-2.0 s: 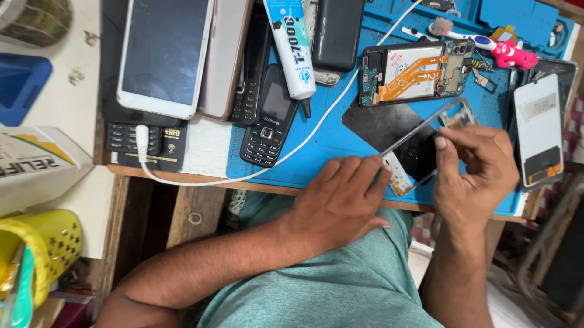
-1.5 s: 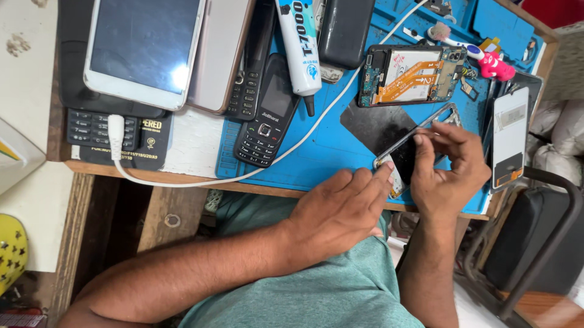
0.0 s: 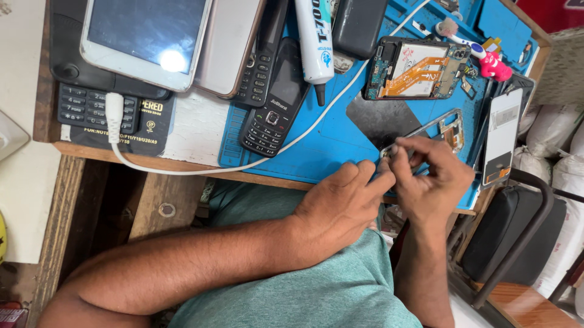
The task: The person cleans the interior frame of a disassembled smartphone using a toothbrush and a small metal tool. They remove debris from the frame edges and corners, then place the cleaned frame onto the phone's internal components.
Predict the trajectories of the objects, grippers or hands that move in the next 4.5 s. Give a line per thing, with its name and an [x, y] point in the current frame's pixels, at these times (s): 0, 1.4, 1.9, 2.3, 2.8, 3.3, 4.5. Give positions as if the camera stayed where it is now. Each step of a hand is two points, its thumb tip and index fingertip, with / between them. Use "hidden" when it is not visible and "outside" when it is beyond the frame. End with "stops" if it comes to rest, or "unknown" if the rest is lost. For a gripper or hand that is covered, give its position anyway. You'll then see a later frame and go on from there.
silver smartphone mid-frame: [424, 148] [427, 145] [425, 146] [424, 152] [425, 154] [427, 156] [446, 152]
small thin metal blade: [392, 146] [387, 153] [385, 150] hidden hidden hidden [470, 151]
left hand: [365, 209]/[361, 195] [370, 224]/[356, 198] [370, 224]/[357, 197] [370, 235]/[355, 197] [370, 236]/[355, 195] [370, 238]/[355, 193] [390, 222]/[407, 170]
right hand: [403, 146]/[406, 143] [396, 155]/[398, 153] [393, 151]/[396, 146] [395, 147]/[400, 142] [397, 149]/[401, 144] [400, 146]/[404, 142] [475, 156]/[480, 151]

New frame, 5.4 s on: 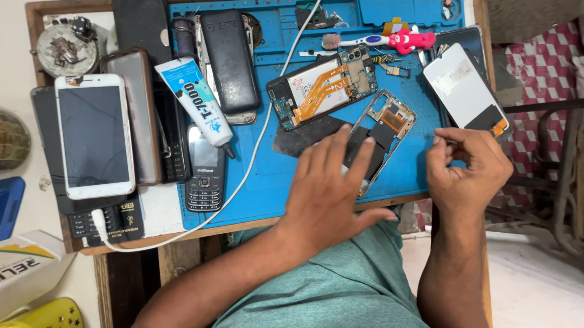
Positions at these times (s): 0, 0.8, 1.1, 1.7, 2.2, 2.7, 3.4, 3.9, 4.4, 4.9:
silver smartphone mid-frame: [378, 143] [356, 158] [342, 151] [333, 150] [328, 152] [331, 152] stops
small thin metal blade: hidden [383, 126] [377, 110] [374, 111] [371, 112] [367, 113] hidden hidden [372, 112] hidden
left hand: [390, 217]/[364, 142] [363, 194]/[359, 139] [374, 176]/[358, 122] [360, 174]/[339, 121] [350, 165]/[330, 127] [350, 171]/[328, 139] [356, 174]/[329, 136] [356, 172]/[331, 127] [357, 174]/[330, 133] [359, 175]/[333, 131]
right hand: [443, 140]/[441, 136] [394, 125]/[400, 117] [387, 107]/[389, 102] [384, 112]/[388, 112] [363, 117]/[370, 123] [372, 113]/[378, 120] [366, 115]/[373, 120] [369, 114]/[376, 119] [375, 112]/[383, 115] [369, 117]/[375, 119]

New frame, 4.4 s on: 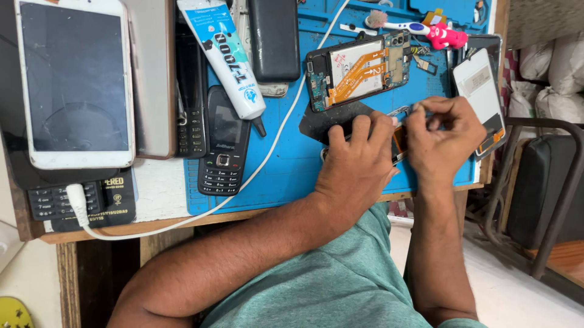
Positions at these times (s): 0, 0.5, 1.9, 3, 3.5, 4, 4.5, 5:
left hand: [391, 169]/[375, 124] [394, 171]/[379, 122] [395, 167]/[379, 118] [395, 169]/[382, 115] [396, 168]/[382, 114] [397, 170]/[386, 113] [396, 172]/[386, 117] [397, 173]/[386, 118]
right hand: [414, 109]/[423, 113] [408, 113]/[415, 116] [412, 108]/[420, 112] [414, 107]/[424, 110] [414, 107]/[424, 111] [421, 106]/[430, 107] [414, 105]/[422, 106] [429, 100]/[438, 103]

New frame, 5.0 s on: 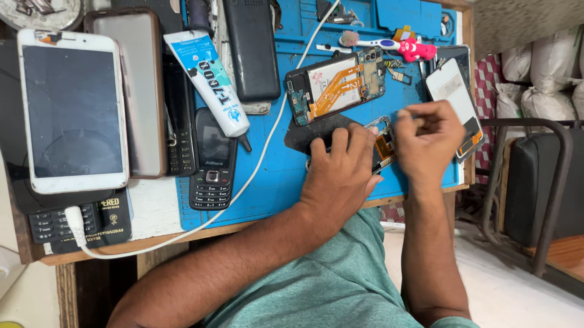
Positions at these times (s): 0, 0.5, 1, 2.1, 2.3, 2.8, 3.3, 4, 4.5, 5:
silver smartphone mid-frame: [353, 154] [364, 155] [374, 163] [397, 163] [400, 164] [387, 167] [383, 166] [377, 165] stops
small thin metal blade: [400, 119] [404, 120] [404, 120] [404, 120] [408, 119] [403, 123] [417, 126] [399, 134] [397, 134] [398, 142]
left hand: [378, 180]/[363, 128] [381, 184]/[382, 136] [386, 190]/[391, 146] [392, 192]/[400, 145] [389, 196]/[394, 152] [383, 203]/[380, 178] [399, 259]/[394, 218] [412, 190]/[412, 137] [411, 188]/[409, 137] [410, 186]/[405, 140]
right hand: [403, 109]/[412, 111] [422, 132]/[426, 122] [405, 131]/[406, 123] [436, 133]/[447, 117] [437, 133]/[443, 123] [434, 135]/[432, 124] [446, 132]/[447, 128] [424, 138]/[428, 138] [420, 138]/[424, 137] [418, 146]/[422, 143]

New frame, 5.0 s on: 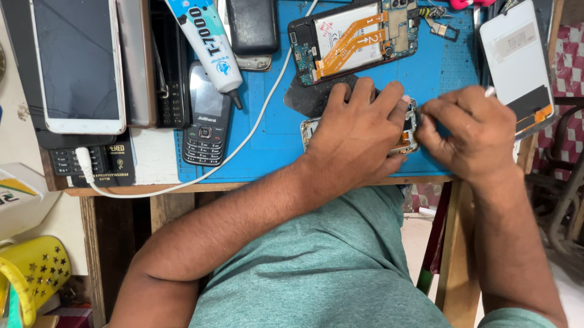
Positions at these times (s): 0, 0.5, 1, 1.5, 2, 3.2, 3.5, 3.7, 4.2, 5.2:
silver smartphone mid-frame: [360, 132] [356, 132] [354, 133] [358, 133] [358, 133] [357, 135] [358, 135] [358, 134] [349, 132] [347, 132]
small thin metal blade: [416, 109] [416, 107] [416, 150] [423, 142] [417, 104] [419, 133] [418, 153] [420, 149] [436, 129] [389, 107]
left hand: [398, 158]/[395, 101] [394, 160]/[390, 104] [389, 159]/[385, 102] [396, 164]/[399, 102] [393, 167]/[395, 103] [396, 162]/[390, 101] [396, 163]/[391, 101] [397, 165]/[393, 100] [377, 171]/[388, 107] [370, 170]/[378, 118]
right hand: [424, 112]/[427, 108] [425, 112]/[429, 110] [427, 152]/[427, 149] [431, 145]/[433, 141] [426, 107]/[428, 105] [428, 134]/[429, 130] [427, 157]/[429, 154] [429, 151]/[432, 148] [442, 134]/[443, 130] [400, 110]/[402, 105]

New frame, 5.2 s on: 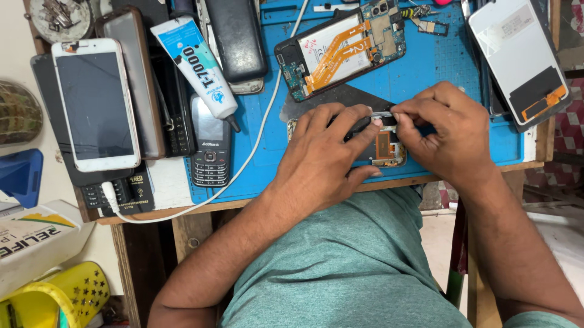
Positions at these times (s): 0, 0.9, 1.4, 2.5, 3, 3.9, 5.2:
small thin metal blade: [388, 111] [407, 115] [404, 113] [407, 127] [401, 112] stops
right hand: [399, 113]/[400, 108] [412, 118]/[420, 119] [413, 115]/[416, 113] [418, 126]/[416, 123] [413, 113]/[413, 109] [418, 114]/[416, 113] [413, 109]/[413, 104]

